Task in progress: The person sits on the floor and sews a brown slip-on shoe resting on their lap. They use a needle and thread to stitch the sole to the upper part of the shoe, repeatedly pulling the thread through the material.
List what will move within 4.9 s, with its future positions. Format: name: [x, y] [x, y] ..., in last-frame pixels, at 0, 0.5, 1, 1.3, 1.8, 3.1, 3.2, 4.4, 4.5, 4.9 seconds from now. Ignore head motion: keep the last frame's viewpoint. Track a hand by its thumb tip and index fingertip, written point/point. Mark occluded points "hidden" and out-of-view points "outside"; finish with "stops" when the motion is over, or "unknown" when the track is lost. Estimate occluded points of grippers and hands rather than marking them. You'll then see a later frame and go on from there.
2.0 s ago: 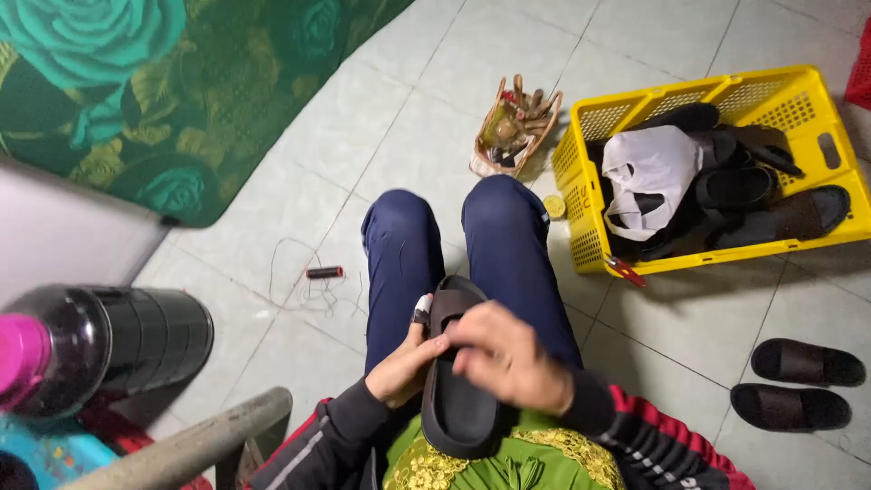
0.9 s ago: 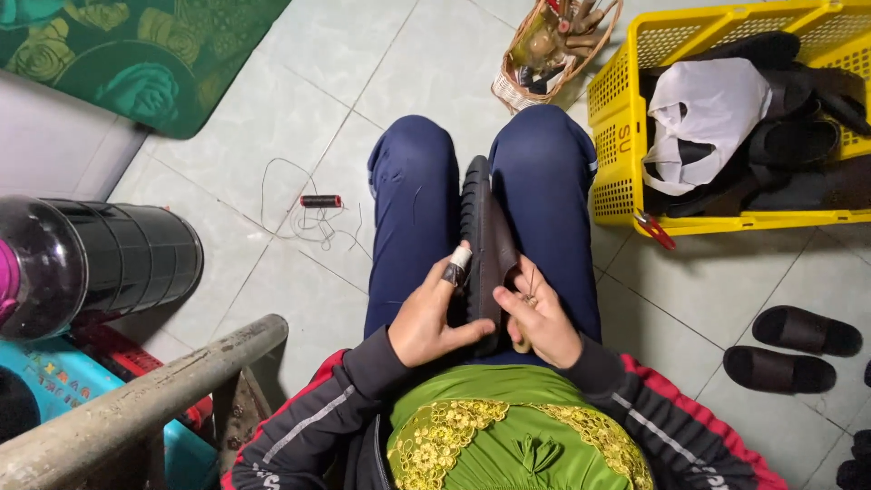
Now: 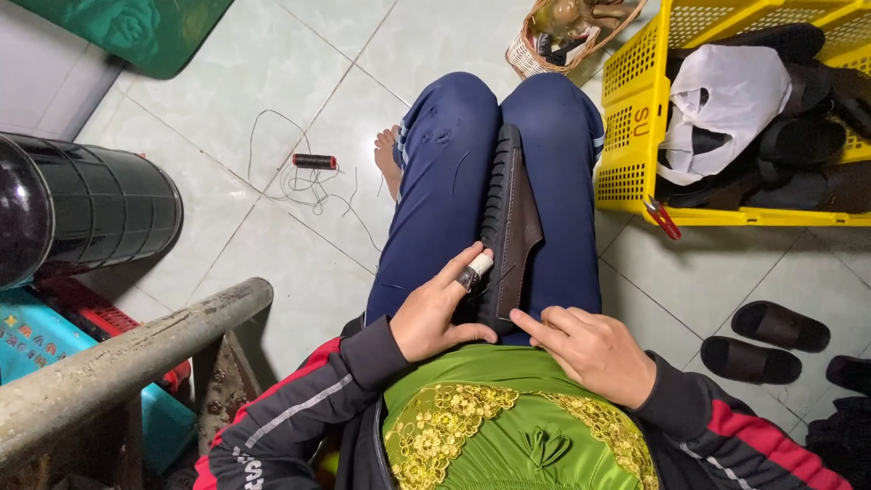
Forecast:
brown slide sandal with black sole: [510, 229] [508, 225] [502, 229] [496, 233] [502, 226] [510, 247] [510, 247] [507, 223] stops
wooden-handled stitching needle (awl): [536, 331] [524, 332] [509, 333] [510, 337] [494, 321] [653, 289] [663, 287] hidden hidden [515, 314]
black sewing thread: [299, 184] [299, 184] [299, 184] [299, 184] [457, 305] [507, 326] [534, 320] [341, 250] [341, 250] [477, 308]
left hand: [495, 344]/[490, 254] [497, 342]/[487, 257] [467, 321]/[461, 314] [457, 353]/[461, 344] [447, 313]/[450, 291] [362, 303]/[374, 255] [372, 304]/[392, 248] [504, 333]/[490, 243] [488, 317]/[466, 300] [477, 314]/[476, 293]
right hand: [545, 338]/[518, 309] [523, 332]/[510, 306] [505, 342]/[496, 286] [515, 308]/[514, 324] [508, 328]/[504, 310] [745, 296]/[746, 270] [686, 321]/[668, 281] [513, 319]/[505, 296] [511, 326]/[512, 301] [512, 323]/[514, 298]

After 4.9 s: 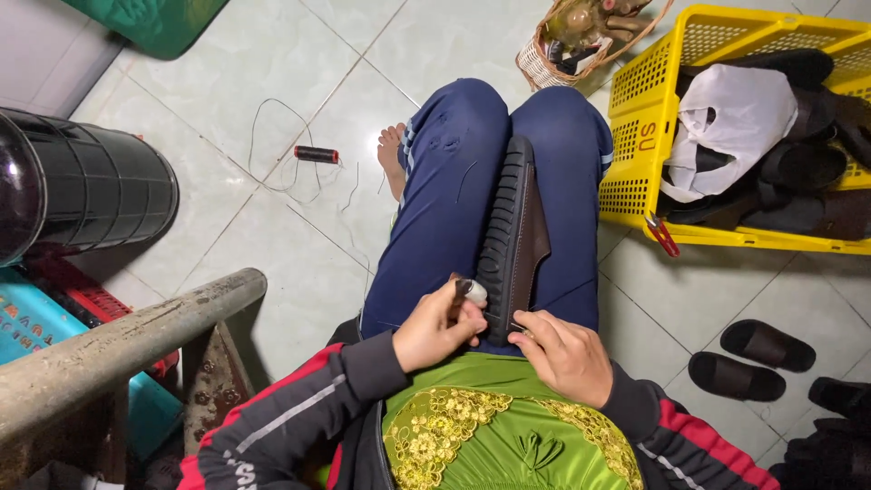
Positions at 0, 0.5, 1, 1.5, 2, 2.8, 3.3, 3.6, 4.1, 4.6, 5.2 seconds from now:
brown slide sandal with black sole: [513, 238] [508, 239] [515, 241] [521, 247] [518, 249] [532, 238] [532, 238] [532, 238] [521, 239] stops
wooden-handled stitching needle (awl): [520, 328] [536, 336] [552, 343] [533, 345] [527, 350] [560, 355] [550, 339] [547, 330] [549, 329] [521, 327] [530, 327]
black sewing thread: [482, 320] [529, 325] [528, 339] [516, 340] [511, 347] [512, 333] [497, 289] [437, 238] [420, 245] [420, 245] [495, 320]
left hand: [481, 326]/[482, 305] [466, 328]/[477, 293] [520, 349]/[505, 342] [497, 358]/[497, 348] [490, 361]/[498, 350] [479, 278]/[501, 301] [487, 204]/[494, 240] [492, 313]/[511, 240] [505, 344]/[502, 260] [504, 342]/[497, 276] [491, 334]/[494, 295]
right hand: [516, 338]/[520, 312] [611, 355]/[569, 317] [540, 355]/[537, 328] [551, 355]/[542, 334] [542, 358]/[535, 347] [554, 363]/[540, 347] [542, 353]/[533, 321] [557, 343]/[531, 306] [567, 343]/[526, 307] [521, 336]/[517, 317] [529, 336]/[533, 314]

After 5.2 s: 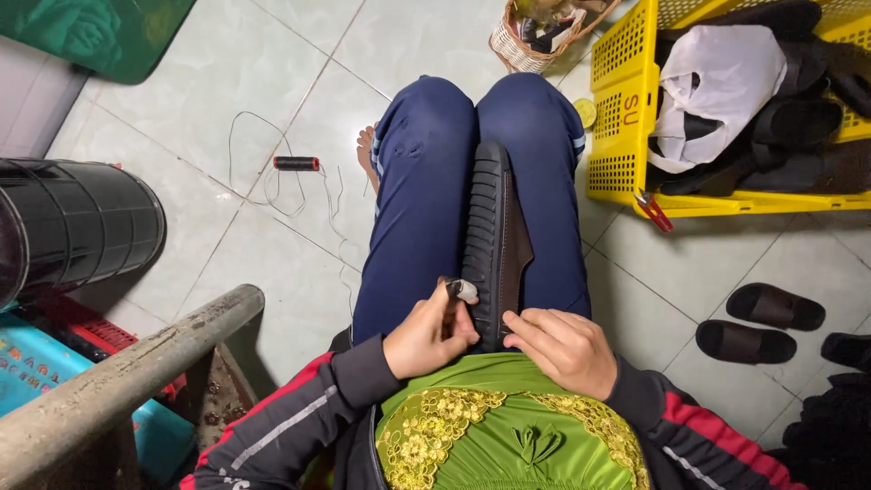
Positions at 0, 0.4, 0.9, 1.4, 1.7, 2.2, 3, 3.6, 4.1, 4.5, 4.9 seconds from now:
wooden-handled stitching needle (awl): [510, 329] [517, 330] [526, 330] [531, 336] [535, 340] [540, 346] [532, 327] [521, 324] [511, 321] [519, 326] [528, 332]
black sewing thread: [476, 324] [520, 326] [512, 328] [531, 322] [512, 330] [501, 327] [397, 242] [397, 242] [478, 315] [519, 316] [513, 332]
left hand: [474, 339]/[473, 299] [449, 336]/[483, 296] [481, 355]/[506, 332] [476, 359]/[492, 341] [458, 347]/[427, 335] [474, 233]/[498, 255] [492, 343]/[483, 245] [495, 340]/[490, 249] [474, 321]/[476, 301] [472, 318]/[476, 295] [449, 349]/[495, 308]
right hand: [511, 338]/[511, 316] [584, 339]/[544, 316] [542, 337]/[534, 321] [617, 310]/[606, 300] [590, 321]/[573, 288] [530, 354]/[518, 345] [543, 337]/[509, 308] [509, 331]/[508, 307] [509, 335]/[513, 306] [580, 333]/[541, 302] [543, 350]/[531, 331]

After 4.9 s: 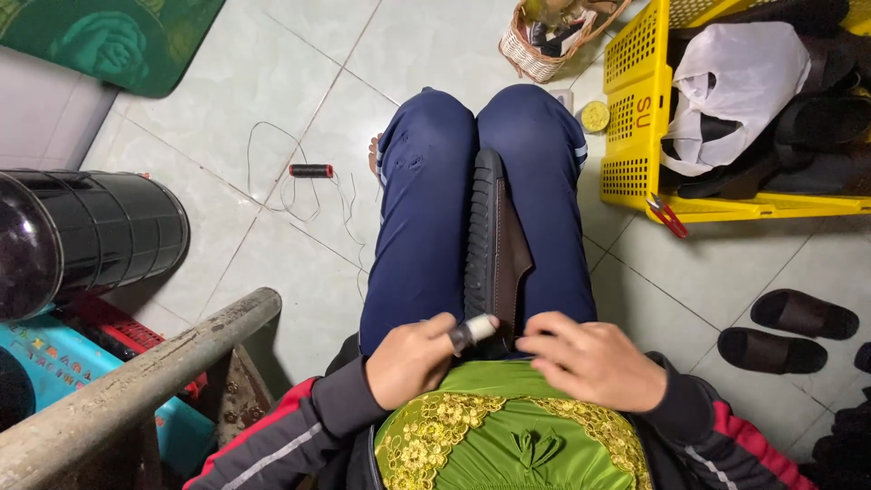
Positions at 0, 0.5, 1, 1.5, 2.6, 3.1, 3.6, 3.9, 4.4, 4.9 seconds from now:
wooden-handled stitching needle (awl): [524, 340] [532, 342] [533, 328] [539, 341] hidden hidden [523, 331] [580, 335] [517, 331] [521, 331]
black sewing thread: [509, 340] [516, 339] [509, 333] [486, 283] [390, 264] [459, 344] [470, 327] [523, 336] [502, 331] [504, 329]
left hand: [445, 359]/[489, 318] [465, 370]/[490, 347] [454, 362]/[435, 370] [454, 183]/[492, 202] [490, 345]/[482, 261] [455, 348]/[479, 338] [463, 337]/[465, 309] [451, 341]/[477, 297] [473, 361]/[498, 338] [455, 359]/[482, 336]
right hand: [540, 358]/[527, 339] [549, 356]/[537, 348] [538, 345]/[527, 300] [521, 348]/[512, 344] [510, 336]/[504, 310] [508, 335]/[498, 311] [539, 343]/[505, 314] [588, 349]/[547, 323] [534, 340]/[530, 326] [535, 345]/[527, 329]

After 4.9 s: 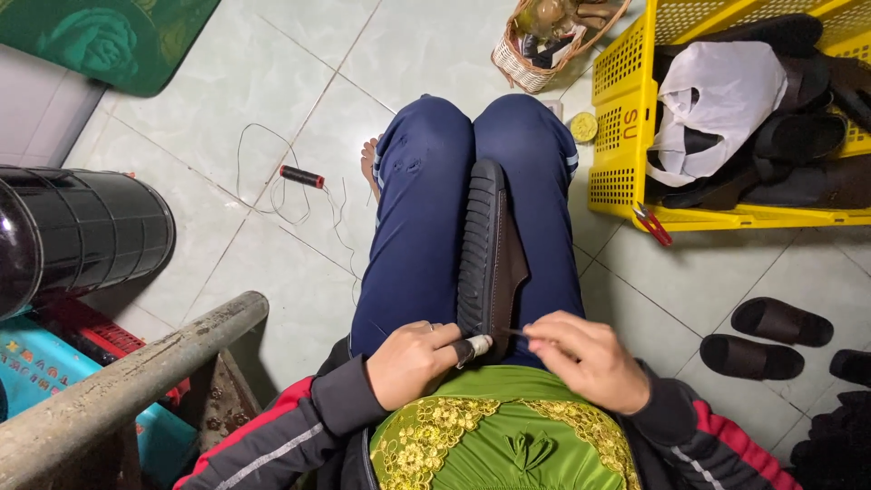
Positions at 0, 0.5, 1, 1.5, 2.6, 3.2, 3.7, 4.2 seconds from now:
wooden-handled stitching needle (awl): [523, 333] [524, 345] [532, 346] [532, 338] [547, 352] [550, 336] [546, 323] [538, 323]
black sewing thread: [506, 331] [506, 337] [513, 333] [508, 330] [509, 328] [470, 164] [428, 234] [397, 226]
left hand: [457, 361]/[485, 338] [446, 341]/[470, 315] [482, 346]/[475, 280] [484, 346]/[471, 272] [452, 327]/[467, 345] [437, 53]/[462, 82] [491, 327]/[501, 238] [496, 348]/[495, 250]
right hand: [536, 348]/[529, 332] [539, 352]/[538, 342] [549, 356]/[545, 348] [547, 350]/[545, 341] [539, 359]/[526, 346] [530, 342]/[521, 335] [542, 337]/[515, 307] [548, 337]/[517, 307]

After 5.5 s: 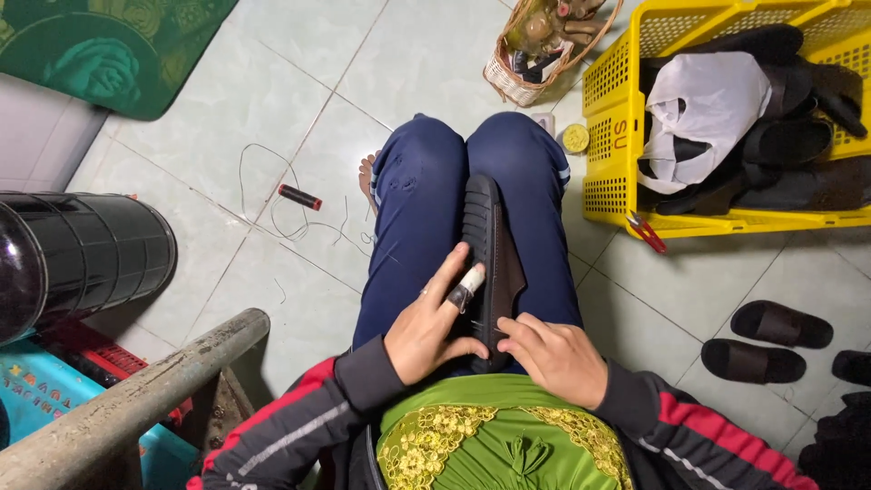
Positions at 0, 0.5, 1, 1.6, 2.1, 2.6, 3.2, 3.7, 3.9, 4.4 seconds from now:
wooden-handled stitching needle (awl): [508, 333] [507, 333] [604, 328] [523, 337] [712, 345] [516, 341] [543, 345] [542, 345] [532, 339] [536, 330]
black sewing thread: [367, 248] [468, 329] [526, 327] [511, 337] [559, 336] [503, 339] [506, 342] [496, 293] [486, 289] [399, 252]
left hand: [488, 357]/[480, 268] [464, 335]/[468, 314] [466, 340]/[473, 306] [485, 369]/[507, 338] [468, 356]/[456, 336] [481, 361]/[486, 350] [470, 352]/[457, 348] [466, 212]/[491, 242] [439, 210]/[462, 244] [491, 345]/[483, 252]
right hand: [506, 347]/[505, 321] [508, 344]/[506, 321] [611, 340]/[566, 309] [542, 347]/[532, 334] [750, 320]/[730, 286] [529, 350]/[523, 337] [530, 362]/[519, 326] [522, 349]/[514, 346] [523, 352]/[510, 332] [539, 344]/[512, 313]

